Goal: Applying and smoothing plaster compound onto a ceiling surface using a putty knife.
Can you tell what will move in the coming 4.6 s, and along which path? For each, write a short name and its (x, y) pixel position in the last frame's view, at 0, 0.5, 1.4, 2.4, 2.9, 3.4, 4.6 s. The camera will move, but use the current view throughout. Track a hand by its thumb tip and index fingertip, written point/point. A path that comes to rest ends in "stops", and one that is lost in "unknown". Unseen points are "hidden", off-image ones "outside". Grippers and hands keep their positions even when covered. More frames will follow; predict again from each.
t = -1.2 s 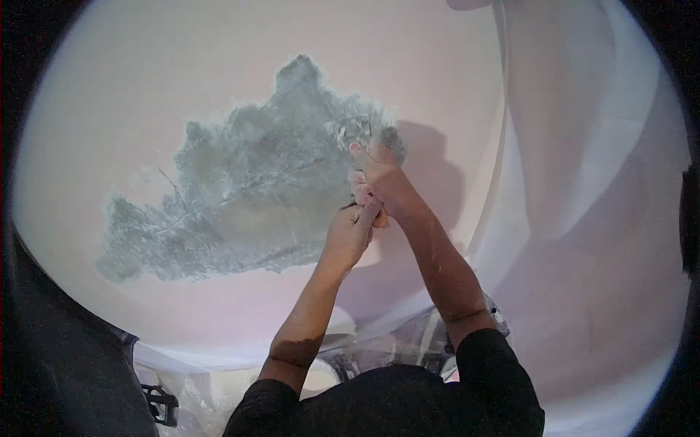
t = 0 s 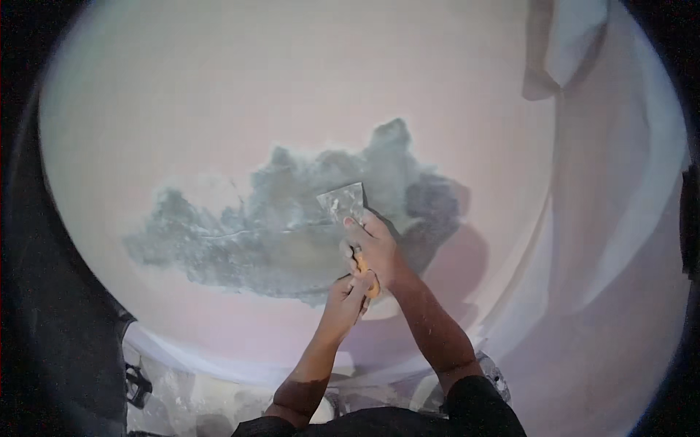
putty knife with orange handle: (353, 232) (320, 212) (316, 252) (305, 233) (291, 237) (281, 220) (380, 209)
left hand: (365, 271)/(369, 293) (319, 249)/(327, 278) (318, 286)/(323, 310) (307, 277)/(312, 305) (291, 273)/(298, 299) (275, 259)/(281, 286) (381, 249)/(380, 278)
right hand: (342, 222)/(335, 223) (314, 198)/(320, 205) (311, 237)/(315, 246) (302, 230)/(304, 238) (285, 232)/(289, 240) (277, 210)/(281, 218) (375, 192)/(377, 206)

